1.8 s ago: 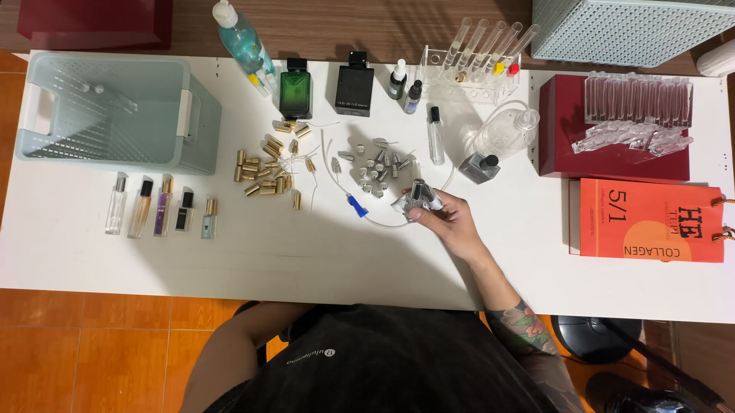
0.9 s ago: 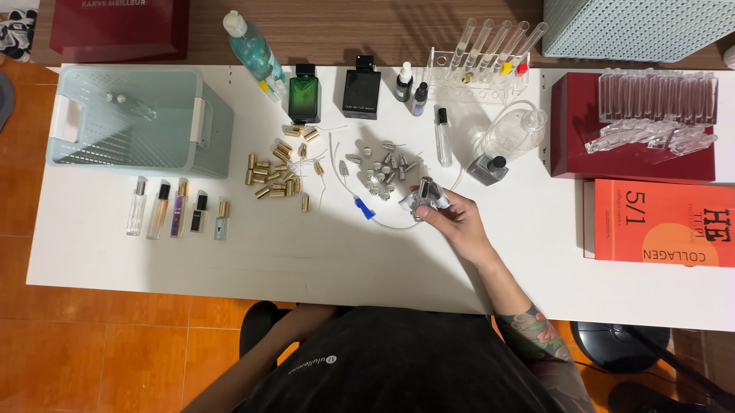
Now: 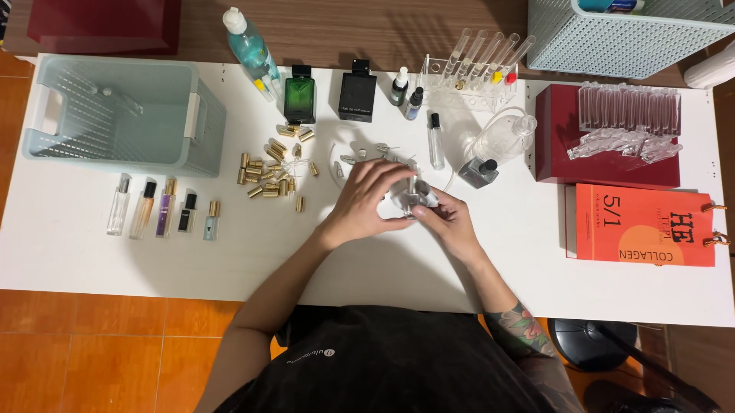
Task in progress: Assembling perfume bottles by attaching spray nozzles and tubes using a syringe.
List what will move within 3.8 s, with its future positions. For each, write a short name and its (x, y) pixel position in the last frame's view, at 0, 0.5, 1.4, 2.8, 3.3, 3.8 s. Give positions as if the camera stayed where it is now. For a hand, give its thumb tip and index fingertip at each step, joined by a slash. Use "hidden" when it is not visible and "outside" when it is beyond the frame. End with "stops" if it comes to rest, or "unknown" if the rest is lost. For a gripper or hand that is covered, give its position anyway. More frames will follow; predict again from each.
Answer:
small white wiping cloth: (417, 200) (422, 223) (419, 212) (418, 201) (415, 203) (421, 198)
left hand: (410, 220)/(410, 171) (400, 215)/(393, 167) (413, 236)/(413, 189) (409, 223)/(407, 180) (411, 218)/(402, 173) (414, 227)/(406, 179)
right hand: (420, 208)/(415, 190) (435, 199)/(411, 201) (433, 194)/(437, 178) (416, 213)/(411, 208) (413, 212)/(408, 209) (418, 207)/(410, 203)

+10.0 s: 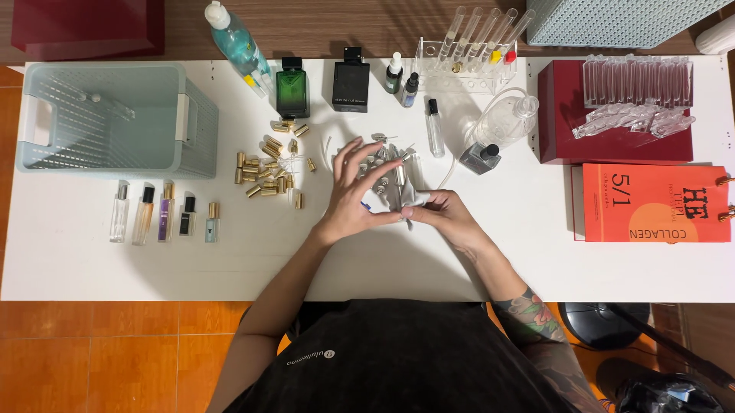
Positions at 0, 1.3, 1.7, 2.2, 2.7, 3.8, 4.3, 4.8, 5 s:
clear glass perfume vial with silver cap: (404, 188) (404, 194) (405, 196) (408, 202) (401, 190) (406, 191) (409, 201) (413, 210) (414, 214)
small white wiping cloth: (412, 195) (418, 194) (419, 191) (424, 189) (420, 197) (397, 213) (402, 210) (399, 208) (418, 201)
left hand: (404, 217)/(400, 168) (407, 216)/(402, 173) (406, 218)/(403, 174) (407, 223)/(409, 180) (397, 215)/(397, 167) (407, 225)/(404, 174) (409, 228)/(408, 182) (411, 226)/(406, 177) (412, 234)/(413, 187)
right hand: (410, 213)/(407, 207) (411, 211)/(410, 202) (413, 206)/(411, 195) (414, 204)/(411, 191) (421, 200)/(416, 194) (413, 209)/(407, 183) (415, 203)/(411, 180) (413, 206)/(406, 181) (427, 189)/(421, 175)

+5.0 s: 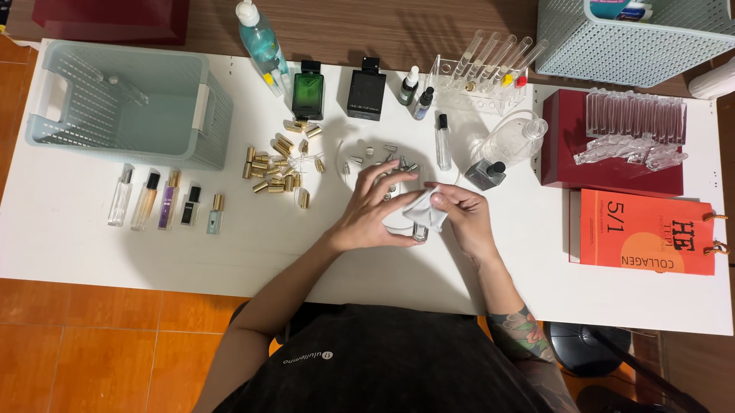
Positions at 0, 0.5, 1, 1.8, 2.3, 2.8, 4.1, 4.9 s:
clear glass perfume vial with silver cap: (420, 223) (416, 205) (430, 205) (434, 204) (432, 206) (435, 204) stops
small white wiping cloth: (424, 210) (429, 199) (437, 196) (447, 199) (450, 202) (445, 201) stops
left hand: (417, 243)/(422, 196) (416, 233)/(419, 182) (420, 235)/(421, 178) (406, 202)/(415, 211) (414, 212)/(417, 189) (407, 204)/(419, 200) (408, 202)/(417, 184) (409, 202)/(421, 195)
right hand: (434, 199)/(429, 185) (445, 193)/(438, 194) (441, 197)/(450, 185) (441, 212)/(459, 195) (445, 209)/(464, 201) (443, 212)/(458, 206) (448, 204)/(461, 204) (446, 204)/(459, 201)

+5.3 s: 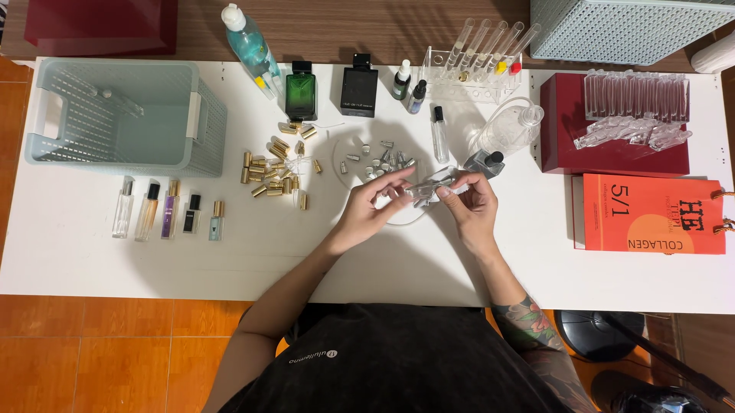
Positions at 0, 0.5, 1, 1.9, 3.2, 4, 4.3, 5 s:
left hand: (405, 199)/(411, 178) (411, 207)/(413, 176) (404, 199)/(408, 167) (406, 197)/(402, 162) (412, 204)/(407, 168) (407, 200)/(400, 181) (407, 196)/(400, 181) (417, 205)/(408, 191)
right hand: (442, 191)/(453, 187) (442, 193)/(454, 189) (440, 197)/(453, 192) (438, 196)/(453, 188) (439, 196)/(453, 187) (439, 189)/(454, 181) (451, 183)/(462, 179) (446, 184)/(466, 173)

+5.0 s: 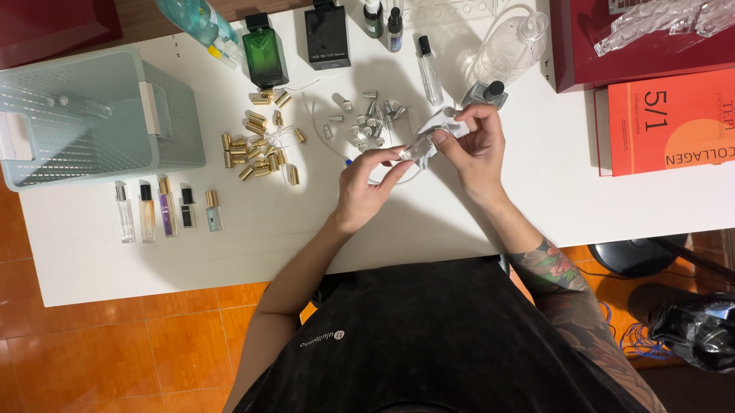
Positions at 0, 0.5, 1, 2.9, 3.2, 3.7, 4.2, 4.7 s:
clear glass perfume vial with silver cap: (423, 146) (422, 154) (419, 152) outside (14, 143) (19, 152) (31, 174) (31, 174)
small white wiping cloth: (442, 127) (445, 138) (440, 146) (417, 143) (422, 145) (428, 149) (487, 158) (520, 135)
left hand: (407, 165)/(393, 152) (416, 171)/(401, 155) (404, 165)/(397, 153) (15, 110)/(9, 115) (55, 102)/(37, 103) (72, 96)/(56, 87) (121, 141)/(109, 138) (317, 112)/(306, 99)
right hand: (439, 134)/(460, 118) (451, 130)/(460, 125) (436, 140)/(427, 116) (419, 142)/(418, 128) (424, 145)/(424, 128) (432, 149)/(429, 130) (486, 160)/(485, 148) (516, 141)/(518, 118)

